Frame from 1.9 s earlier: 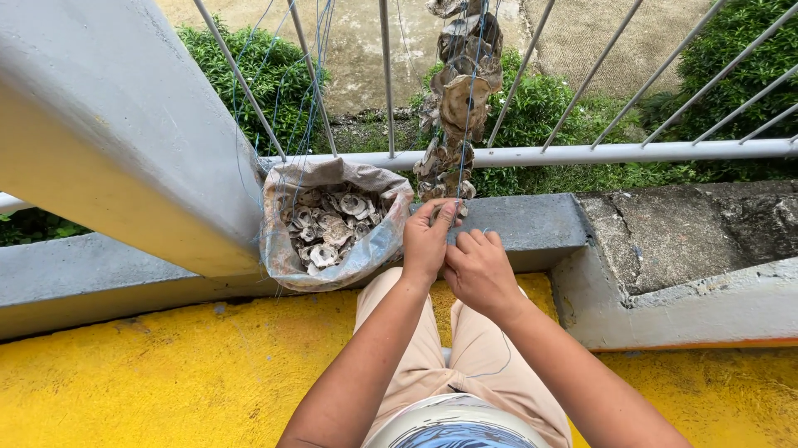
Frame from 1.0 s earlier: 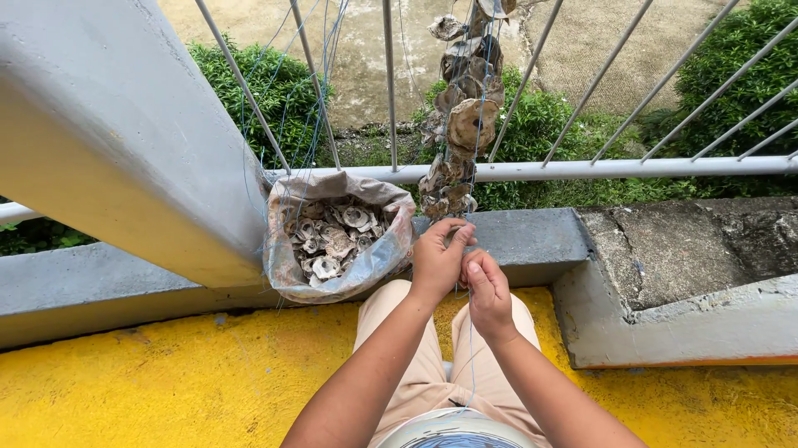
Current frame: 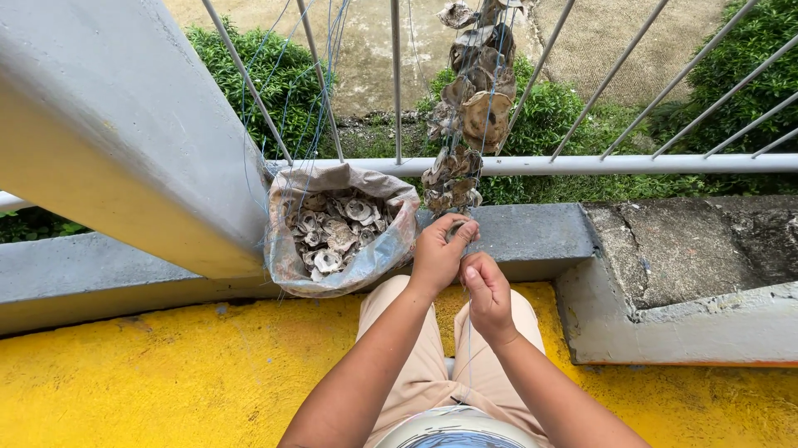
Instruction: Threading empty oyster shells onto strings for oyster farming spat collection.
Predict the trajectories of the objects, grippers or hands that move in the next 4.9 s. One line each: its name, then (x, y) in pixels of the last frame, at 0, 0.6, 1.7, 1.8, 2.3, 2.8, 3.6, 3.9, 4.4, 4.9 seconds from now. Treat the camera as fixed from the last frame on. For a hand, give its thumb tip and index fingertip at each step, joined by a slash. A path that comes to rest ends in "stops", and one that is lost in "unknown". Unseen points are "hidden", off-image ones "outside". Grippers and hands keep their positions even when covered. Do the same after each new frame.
small grey oyster shell: hidden hidden hidden hidden (313, 210) (424, 215) (450, 239) (458, 244) (451, 260) (442, 260)
round beige oyster shell: (464, 233) (472, 168) stops
thin blue string: (469, 251) (427, 253) (448, 236) (446, 232) (460, 229) (458, 225) (460, 238) (457, 239) (447, 239) (471, 278)
left hand: (471, 225)/(472, 224) (411, 261)/(418, 272) (387, 222)/(392, 232) (353, 214)/(358, 212) (328, 214)/(327, 219) (411, 225)/(416, 223) (454, 255)/(447, 249) (460, 261)/(458, 245) (459, 269)/(454, 254) (450, 273)/(443, 248)
right hand: (469, 268)/(467, 280) (453, 219)/(452, 207) (445, 240)/(444, 238) (447, 236)/(445, 234) (462, 233)/(462, 229) (462, 225)/(465, 226) (466, 244)/(454, 224) (457, 246)/(457, 230) (451, 238)/(454, 235) (511, 246)/(511, 249)

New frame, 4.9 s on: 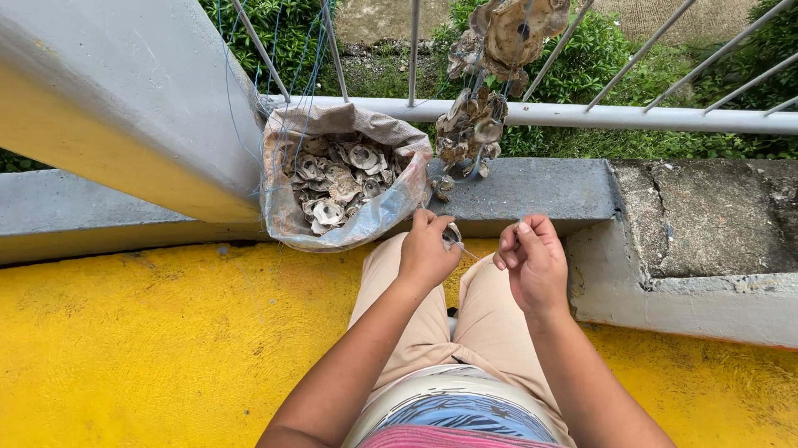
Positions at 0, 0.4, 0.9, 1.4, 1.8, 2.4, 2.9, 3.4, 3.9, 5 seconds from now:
small grey oyster shell: (450, 234) (446, 248) (459, 255) (463, 240) (461, 256) (470, 269) (466, 247) (468, 247) (477, 246) (472, 241)
thin blue string: (480, 258) (469, 285) (467, 273) (463, 280) (490, 227) (478, 231) (470, 224) (464, 226) (488, 242) (474, 243)
left hand: (458, 248)/(452, 221) (447, 244)/(452, 232) (457, 246)/(453, 231) (457, 230)/(462, 218) (455, 252)/(467, 228) (472, 256)/(473, 253) (466, 238)/(471, 235) (464, 238)/(465, 236) (472, 238)/(473, 232) (469, 242)/(475, 232)
right hand: (526, 226)/(526, 229) (497, 324)/(496, 316) (468, 286)/(472, 261) (478, 295)/(472, 288) (506, 228)/(505, 223) (482, 217)/(482, 215) (481, 213)/(480, 214) (467, 239)/(470, 226) (490, 270)/(484, 266) (473, 259)/(469, 264)

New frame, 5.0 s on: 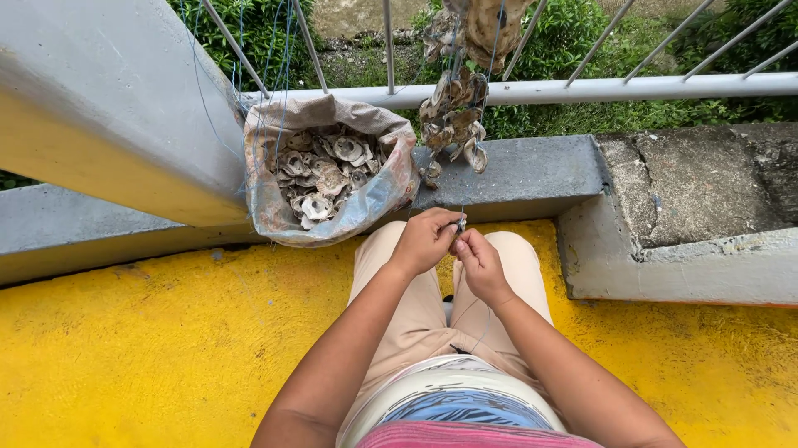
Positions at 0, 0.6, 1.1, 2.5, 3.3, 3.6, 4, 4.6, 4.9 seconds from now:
white oyster shell: (317, 207) (317, 207) (317, 207) (324, 200) (381, 176) (404, 182) (455, 204) (455, 211) (454, 224)
small grey oyster shell: (458, 225) (438, 176) (444, 182) (436, 170) stops
thin blue string: (460, 228) (447, 212) (451, 213) (455, 193) (476, 197) (473, 199) (473, 202) (464, 207) (440, 213)
left hand: (454, 227)/(460, 216) (441, 174)/(441, 187) (440, 165)/(438, 173) (324, 208)/(316, 202) (370, 167)/(375, 163) (396, 180)/(399, 173) (448, 208)/(449, 193) (458, 211)/(460, 203) (459, 230)/(460, 221)
right hand: (460, 243)/(457, 249) (460, 208)/(457, 220) (458, 246)/(461, 250) (472, 198)/(467, 191) (487, 196)/(484, 197) (484, 198)/(482, 199) (481, 199)/(477, 200) (470, 207)/(460, 201) (467, 225)/(462, 216)

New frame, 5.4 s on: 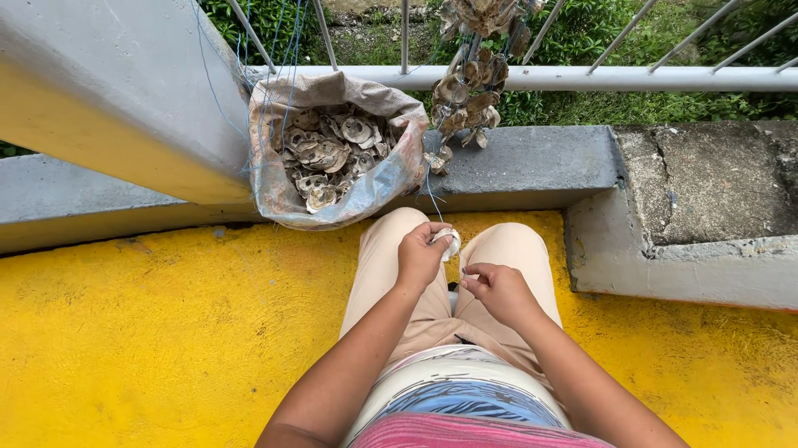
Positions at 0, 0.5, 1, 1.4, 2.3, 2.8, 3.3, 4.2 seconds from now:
white oyster shell: (446, 243) (447, 240) (445, 245) (458, 249) (454, 256) stops
thin blue string: (459, 265) (457, 262) (463, 254) (468, 220) (474, 221) (476, 232) (477, 237) (461, 229)
left hand: (450, 237)/(450, 228) (450, 237)/(449, 222) (449, 241)/(450, 224) (461, 243)/(466, 227) (458, 250)/(469, 233) (457, 250)/(467, 234) (460, 254)/(472, 246) (457, 235)/(465, 224)
right hand: (468, 278)/(467, 267) (463, 270)/(467, 263) (467, 260)/(459, 250) (476, 218)/(473, 218) (475, 234)/(469, 231) (475, 231)/(462, 223) (470, 229)/(468, 235) (469, 240)/(464, 231)

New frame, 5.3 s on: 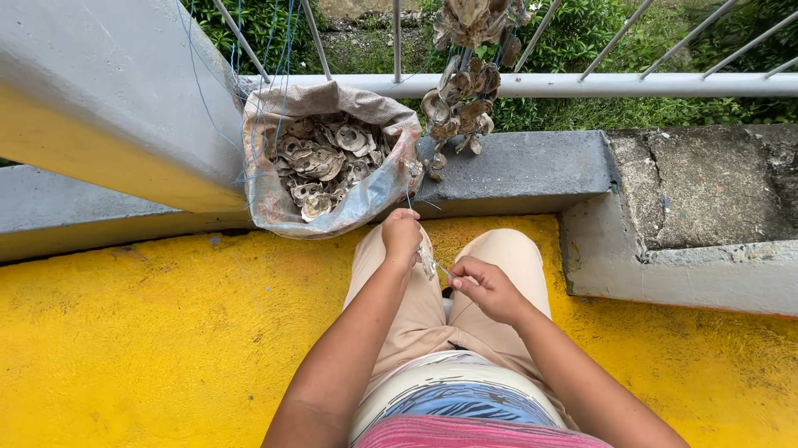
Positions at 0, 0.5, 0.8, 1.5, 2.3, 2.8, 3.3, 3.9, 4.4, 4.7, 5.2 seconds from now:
white oyster shell: (426, 260) (441, 271) (439, 265) (432, 261) (437, 253) (440, 248) (439, 246) (442, 238) (448, 262) (459, 250) (450, 252)
thin blue string: (416, 230) (445, 223) (448, 223) (461, 227) (458, 217) (451, 225) (453, 223) (430, 202) (447, 205) (442, 206) (439, 208)
left hand: (412, 213)/(419, 217) (440, 218)/(438, 220) (439, 221)/(431, 208) (441, 240)/(443, 246) (454, 225)/(452, 230) (444, 213)/(450, 219) (445, 213)/(451, 216) (433, 201)/(437, 206) (447, 206)/(448, 208) (442, 201)/(443, 203) (436, 194)/(438, 195)
right hand: (452, 282)/(449, 282) (444, 242)/(442, 245) (444, 236)/(446, 242) (458, 242)/(453, 242) (458, 235)/(466, 212) (449, 232)/(446, 231) (460, 223)/(457, 225) (453, 256)/(453, 253) (476, 259)/(470, 266) (466, 259)/(464, 270) (476, 258)/(475, 272)

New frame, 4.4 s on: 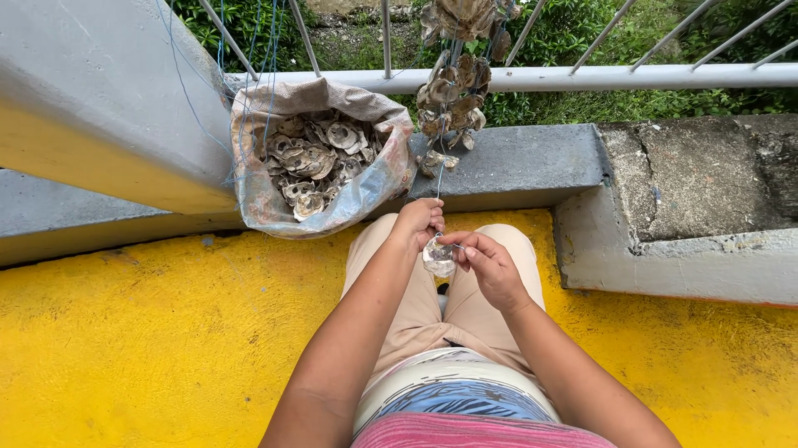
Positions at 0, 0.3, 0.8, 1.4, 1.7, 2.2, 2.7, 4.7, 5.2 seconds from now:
white oyster shell: (439, 256) (449, 244) (441, 246) (441, 189) (441, 164) stops
bunch of strung oyster shells: (458, 60) (458, 60) (458, 60) (458, 60) (470, 53) (488, 74) (477, 22) hidden hidden
left hand: (438, 200)/(439, 202) (433, 195)/(434, 197) (427, 188)/(429, 189) (432, 145)/(416, 136) (444, 108)/(404, 63) (469, 126)/(454, 98) (457, 118)/(436, 86) unknown
right hand: (467, 253)/(461, 259) (457, 252)/(455, 264) (468, 251)/(466, 265) (493, 158)/(489, 141) (483, 117)/(486, 95) (467, 148)/(463, 143) (477, 148)/(475, 133) outside (578, 16)/(564, 4)

